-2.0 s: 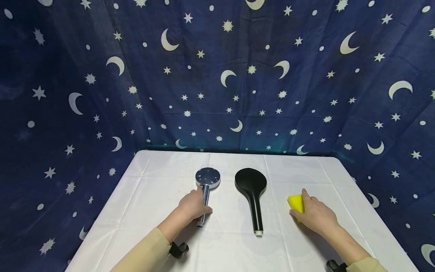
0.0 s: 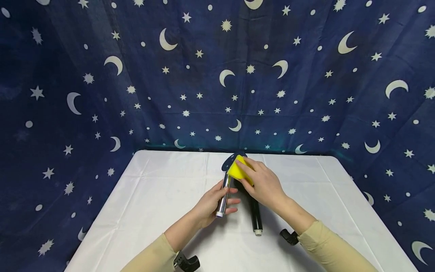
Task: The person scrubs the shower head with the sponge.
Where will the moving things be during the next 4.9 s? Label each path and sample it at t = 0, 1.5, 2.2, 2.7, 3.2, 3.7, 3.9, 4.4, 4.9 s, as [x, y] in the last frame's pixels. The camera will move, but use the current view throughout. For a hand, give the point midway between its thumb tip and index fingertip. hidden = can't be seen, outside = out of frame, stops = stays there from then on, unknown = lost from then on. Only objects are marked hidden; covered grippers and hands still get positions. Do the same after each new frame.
chrome shower head: [228, 180] [232, 181] [233, 181] [230, 181] [227, 180] [227, 180] [224, 178] [223, 176] [218, 174]
yellow sponge: [238, 168] [239, 153] [232, 150] [228, 157] [234, 165] [243, 154] [235, 161] [240, 156] [226, 169]
left hand: [230, 183] [233, 191] [234, 192] [231, 191] [228, 190] [227, 191] [226, 187] [224, 185] [222, 181]
right hand: [240, 171] [240, 155] [234, 152] [229, 159] [234, 169] [244, 157] [237, 165] [241, 160] [228, 175]

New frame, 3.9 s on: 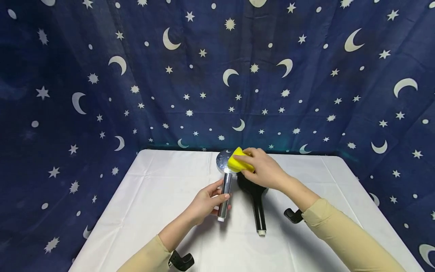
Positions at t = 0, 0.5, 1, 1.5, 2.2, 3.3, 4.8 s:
yellow sponge: [239, 161] [243, 156] [229, 169] [247, 151] [234, 170] [230, 156] [231, 145]
left hand: [229, 187] [227, 185] [225, 181] [228, 188] [229, 187] [233, 193] [221, 185]
right hand: [240, 165] [244, 160] [231, 175] [251, 152] [238, 175] [232, 160] [235, 147]

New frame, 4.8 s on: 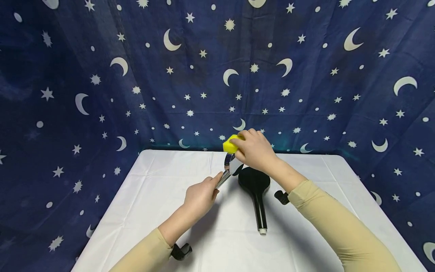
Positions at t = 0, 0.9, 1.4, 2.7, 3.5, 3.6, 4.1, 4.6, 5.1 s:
chrome shower head: [227, 173] [218, 178] [223, 172] [223, 170] [220, 169] [221, 171] [228, 172] [227, 173] [228, 180]
yellow sponge: [231, 144] [220, 165] [242, 148] [244, 151] [230, 163] [230, 164] [249, 147] [244, 150] [235, 156]
left hand: [221, 184] [214, 185] [213, 182] [221, 180] [222, 176] [222, 176] [227, 182] [231, 188] [231, 191]
right hand: [235, 147] [224, 171] [247, 148] [250, 146] [232, 168] [231, 170] [252, 150] [247, 153] [238, 162]

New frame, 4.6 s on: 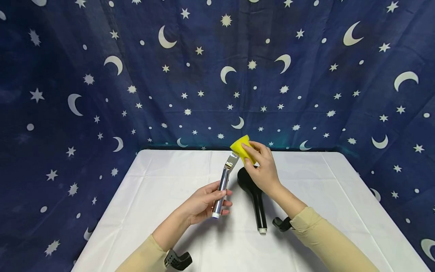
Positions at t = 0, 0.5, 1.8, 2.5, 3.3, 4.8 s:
chrome shower head: [226, 173] [226, 180] [229, 185] [230, 186] [227, 179] [224, 178]
yellow sponge: [243, 149] [234, 155] [238, 156] [231, 167] [230, 179] [238, 171]
left hand: [229, 188] [229, 191] [232, 194] [233, 197] [230, 193] [227, 187]
right hand: [246, 153] [236, 162] [236, 161] [231, 170] [231, 184] [239, 179]

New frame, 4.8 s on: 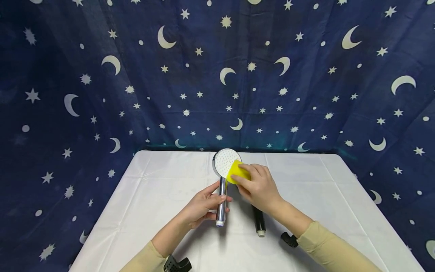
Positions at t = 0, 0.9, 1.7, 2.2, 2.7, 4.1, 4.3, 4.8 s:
chrome shower head: [224, 180] [222, 183] [224, 184] [220, 179] [223, 181] [216, 177] [213, 179] [210, 184]
yellow sponge: [237, 173] [244, 172] [227, 167] [239, 170] [227, 171] [259, 175] [268, 178] [279, 186]
left hand: [226, 189] [223, 192] [226, 193] [223, 187] [226, 186] [218, 187] [217, 187] [213, 188]
right hand: [238, 182] [244, 177] [230, 170] [242, 171] [228, 175] [263, 181] [271, 183] [282, 191]

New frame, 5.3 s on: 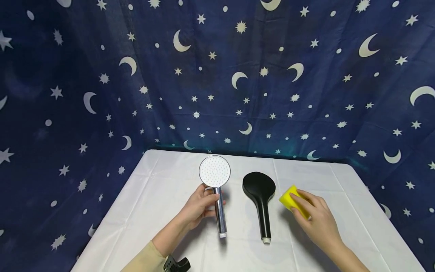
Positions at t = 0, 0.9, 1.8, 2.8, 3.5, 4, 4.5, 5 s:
chrome shower head: [217, 189] [226, 191] [226, 186] [225, 182] [221, 179] [223, 182] stops
yellow sponge: [292, 200] [235, 201] [231, 200] [231, 202] [228, 216] [232, 188] [232, 190] [230, 193]
left hand: [219, 191] [226, 183] [224, 173] [222, 170] [217, 168] [223, 171] [219, 169] [218, 168]
right hand: [294, 204] [237, 207] [232, 204] [233, 205] [232, 219] [234, 193] [234, 195] [232, 198]

